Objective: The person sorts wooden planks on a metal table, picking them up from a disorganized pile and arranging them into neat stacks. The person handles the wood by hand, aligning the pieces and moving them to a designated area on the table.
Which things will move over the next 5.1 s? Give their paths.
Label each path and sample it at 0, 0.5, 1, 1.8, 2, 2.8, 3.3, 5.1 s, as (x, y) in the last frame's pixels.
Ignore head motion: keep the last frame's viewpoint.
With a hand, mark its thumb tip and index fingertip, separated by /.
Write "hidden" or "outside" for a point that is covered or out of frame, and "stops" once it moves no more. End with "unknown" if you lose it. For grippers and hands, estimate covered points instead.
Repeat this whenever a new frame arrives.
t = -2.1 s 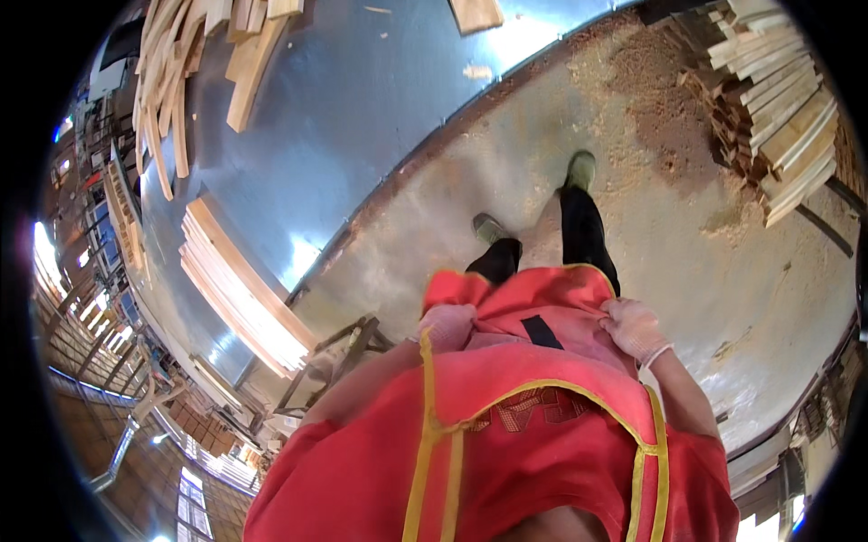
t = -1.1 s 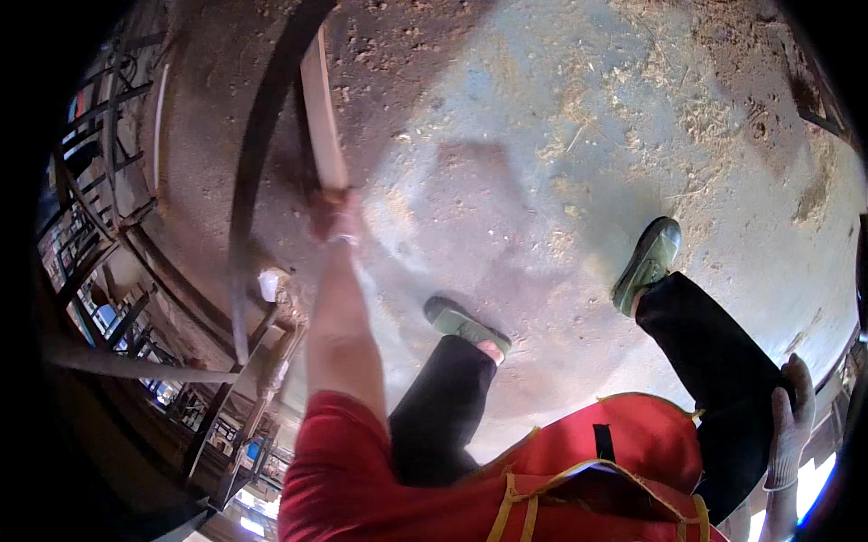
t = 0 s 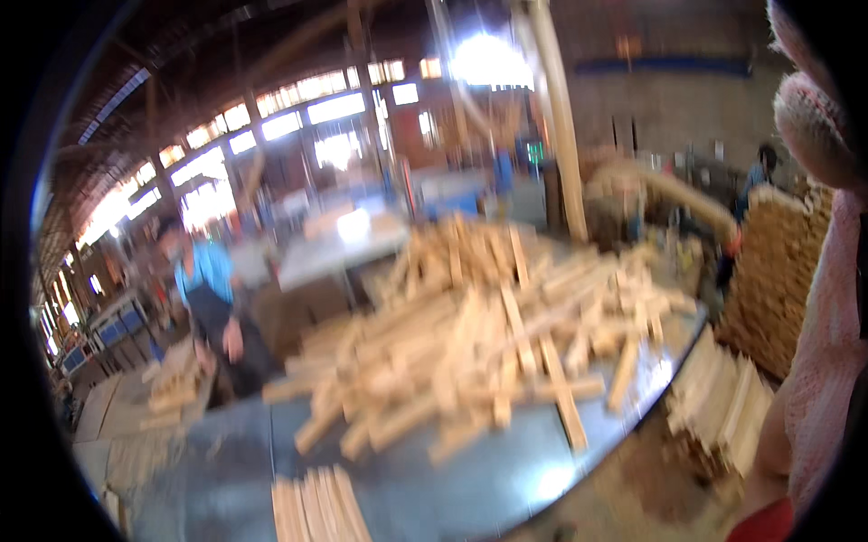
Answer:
pale wooden plank: hidden (402, 451) (432, 451) (433, 504) (395, 526) (381, 536) stops
wooden plank with dark knot: hidden hidden (488, 371) (545, 432) (545, 432) (475, 469) (408, 502) hidden
wooden plank: hidden hidden hidden hidden (533, 375) (541, 372) (467, 455) hidden
left hand: outside (397, 490)/(377, 465) (442, 483)/(435, 484) (460, 536)/(444, 534) outside (503, 499)/(496, 498) (438, 532)/(430, 532) (473, 405)/(466, 400)
right hand: (566, 402)/(547, 267) (512, 343)/(493, 293) (520, 386)/(511, 374) outside (521, 486)/(517, 474) (532, 391)/(545, 372) (504, 486)/(496, 467) (523, 372)/(534, 361)

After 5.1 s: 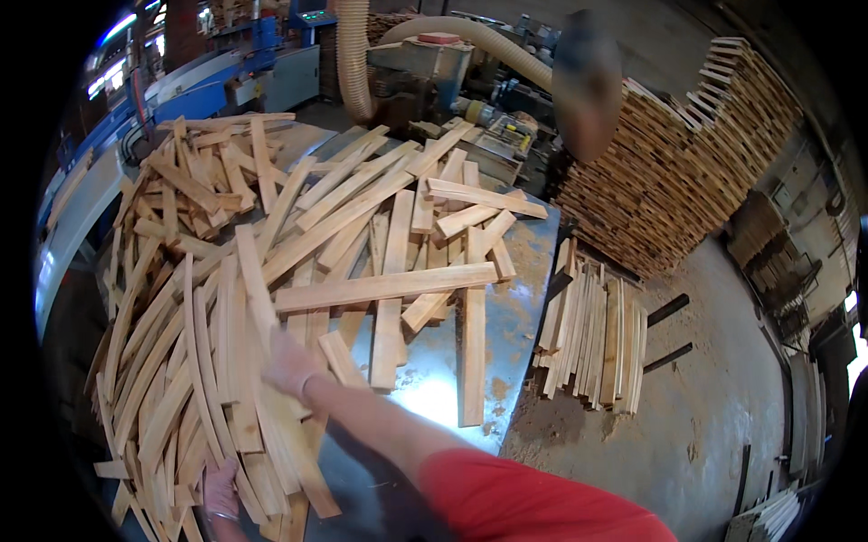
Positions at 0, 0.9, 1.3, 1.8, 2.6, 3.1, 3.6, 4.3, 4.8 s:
wooden plank: (275, 359) outside outside outside hidden hidden hidden hidden hidden
wooden plank: (206, 400) outside outside outside hidden hidden hidden hidden hidden
wooden plank: (345, 366) (345, 366) (345, 366) (345, 366) (373, 403) (357, 494) outside hidden hidden
wooden plank: hidden hidden hidden hidden (288, 467) (302, 513) outside hidden hidden
pair of wooden planks: hidden hidden hidden hidden hidden hidden hidden (307, 496) (291, 484)
wooden plank: hidden hidden hidden hidden hidden hidden (371, 322) (371, 322) (300, 342)
left hand: (232, 460)/(219, 440) outside outside outside outside outside outside outside (363, 541)/(307, 524)
right hand: (267, 371)/(277, 333) outside outside outside (383, 446)/(385, 407) (356, 517)/(351, 473) outside (354, 471)/(346, 437) (355, 373)/(342, 339)

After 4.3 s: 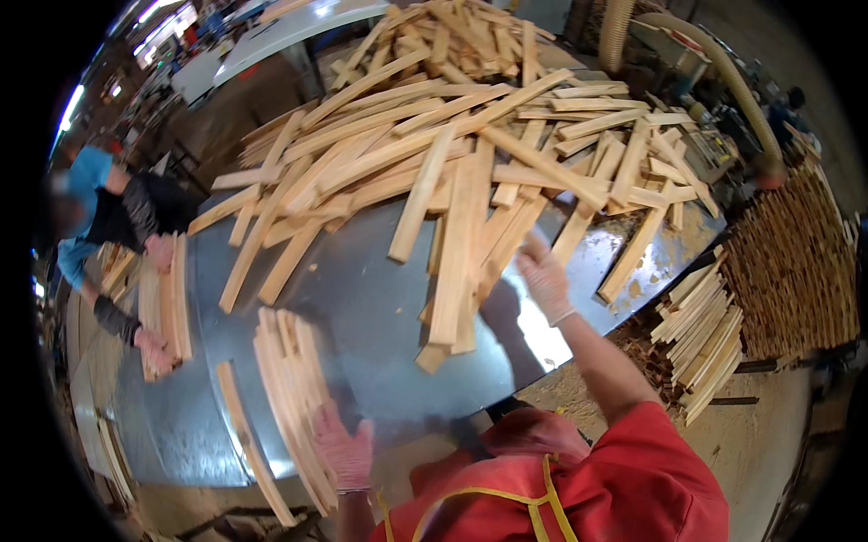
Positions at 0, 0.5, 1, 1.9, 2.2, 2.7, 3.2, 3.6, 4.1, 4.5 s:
pair of wooden planks: (450, 264) (446, 248) (356, 347) (312, 406) hidden hidden hidden hidden hidden hidden
wooden plank: (545, 165) (523, 164) (427, 336) (331, 391) (331, 391) (331, 391) hidden hidden hidden hidden
pair of wooden planks: (420, 192) (420, 192) (420, 192) (420, 192) (420, 192) (417, 276) (320, 396) (311, 420) hidden hidden
bunch of wooden planks: hidden hidden hidden (579, 190) (551, 179) (524, 224) (411, 338) (344, 396) (336, 385) hidden
wooden plank: hidden hidden hidden hidden hidden hidden (534, 149) (534, 149) (534, 149) (639, 159)
left hand: (367, 426)/(329, 405) (456, 333)/(424, 291) (414, 445)/(389, 413) (332, 455)/(302, 445) (387, 338)/(358, 308) (417, 316)/(403, 306) (350, 429)/(332, 411) (320, 458)/(317, 457) (398, 368)/(371, 340) (443, 289)/(414, 270)
right hand: (511, 261)/(519, 238) (545, 210)/(549, 185) (445, 425)/(446, 385) (484, 264)/(491, 239) (583, 214)/(586, 176) (569, 257)/(557, 215) (410, 330)/(414, 302) (369, 399)/(368, 374) (593, 216)/(604, 203) (650, 219)/(666, 209)

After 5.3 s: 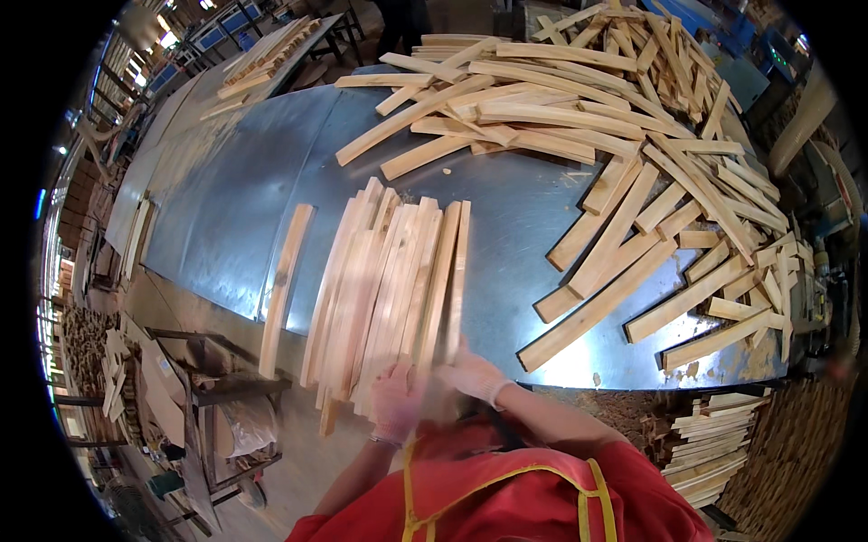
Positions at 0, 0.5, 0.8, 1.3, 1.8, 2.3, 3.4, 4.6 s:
wooden plank: (457, 287) (428, 297) hidden hidden hidden hidden hidden hidden
wooden plank: hidden (758, 271) (751, 289) (741, 284) (580, 262) (460, 289) hidden hidden
wooden plank: (614, 230) (614, 230) (614, 230) (618, 227) (501, 279) (440, 305) hidden hidden
left hand: (420, 380)/(409, 361) (465, 368)/(457, 327) (564, 296)/(560, 254) (588, 278)/(568, 241) (455, 370)/(456, 353) (463, 385)/(450, 354) (446, 336)/(439, 301) (566, 267)/(551, 226)
right hand: (445, 370)/(461, 339) (678, 301)/(683, 295) (718, 347)/(720, 353) (704, 323)/(719, 317) (551, 348)/(557, 331) (513, 332)/(518, 314) (577, 206)/(565, 185) (594, 249)/(605, 232)

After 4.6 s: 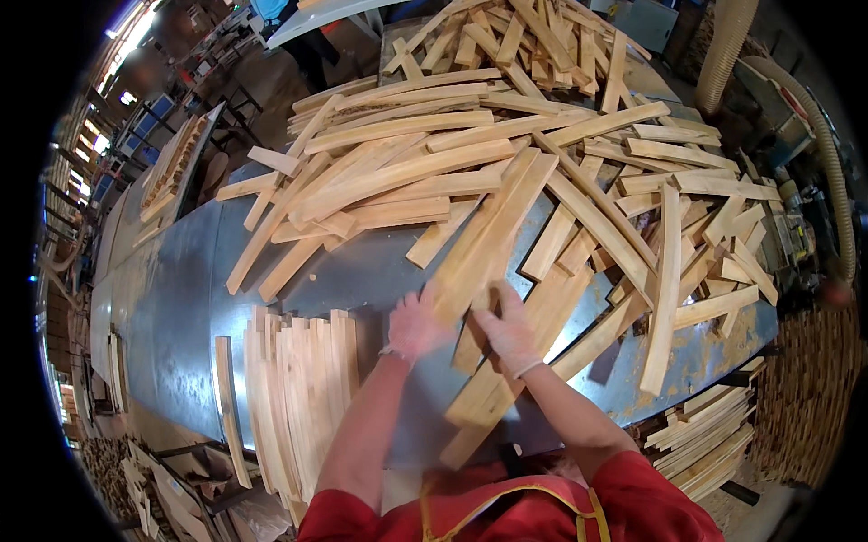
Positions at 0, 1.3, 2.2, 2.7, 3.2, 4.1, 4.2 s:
pair of wooden planks: (488, 244) (359, 397) hidden hidden hidden hidden hidden
bunch of wooden planks: (597, 217) (548, 233) (357, 397) (369, 388) hidden hidden hidden
wooden plank: hidden hidden hidden (465, 303) (384, 388) stops
pair of wooden planks: hidden hidden hidden (677, 197) (597, 193) (478, 401) (479, 403)
left hand: (453, 339)/(431, 295) (432, 411)/(420, 381) (373, 456)/(357, 427) (442, 411)/(431, 373) (441, 397)/(418, 362) (467, 471)/(435, 435) (487, 481)/(456, 443)
right hand: (474, 315)/(486, 287) (526, 294)/(554, 260) (399, 464)/(407, 422) (512, 386)/(515, 361) (614, 203)/(609, 166) (500, 415)/(490, 387) (489, 426)/(482, 396)

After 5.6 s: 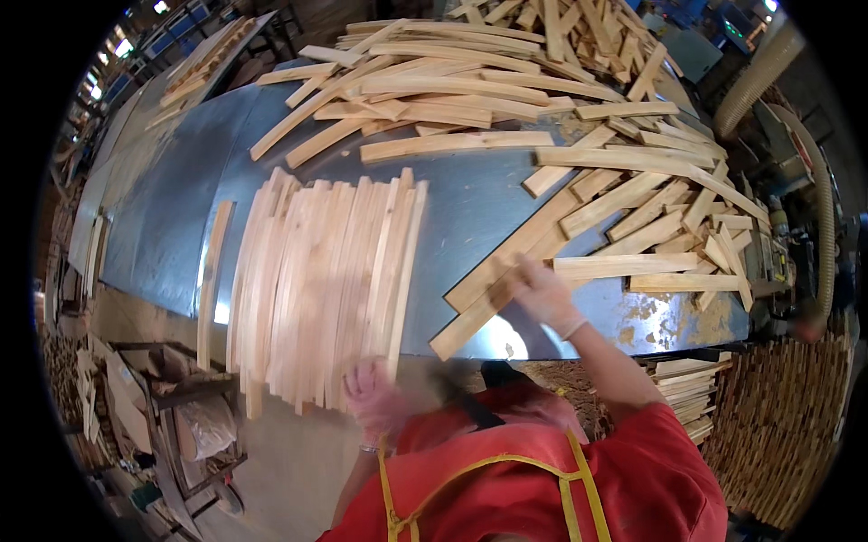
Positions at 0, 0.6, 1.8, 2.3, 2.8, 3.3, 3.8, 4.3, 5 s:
wooden plank: (624, 266) (578, 222) (439, 281) (402, 264) (281, 278) hidden hidden hidden hidden
long wooden plank: (502, 295) (510, 299) (435, 274) hidden hidden hidden hidden hidden hidden
row of wooden planks: (325, 289) (325, 289) (321, 291) (305, 289) (226, 281) (201, 273) (190, 276) stops
wooden plank: hidden hidden hidden hidden hidden (209, 260) (182, 267) (318, 249) (272, 268)
long wooden plank: hidden hidden (264, 303) (264, 303) (264, 303) (264, 303) (152, 289) (149, 300) (196, 261)
left hand: (396, 387)/(380, 360) (469, 367)/(461, 335) (419, 367)/(409, 337) (412, 362)/(406, 335) (263, 361)/(249, 351) (201, 332)/(210, 333) (155, 346)/(155, 347) (145, 362)/(147, 364) (173, 307)/(180, 306)
right hand: (509, 285)/(515, 268) (595, 248)/(591, 220) (450, 274)/(443, 275) (401, 277)/(415, 290) (291, 250)/(298, 253) (259, 247)/(267, 232) (184, 239)/(177, 232) (308, 246)/(315, 236) (263, 273)/(274, 251)

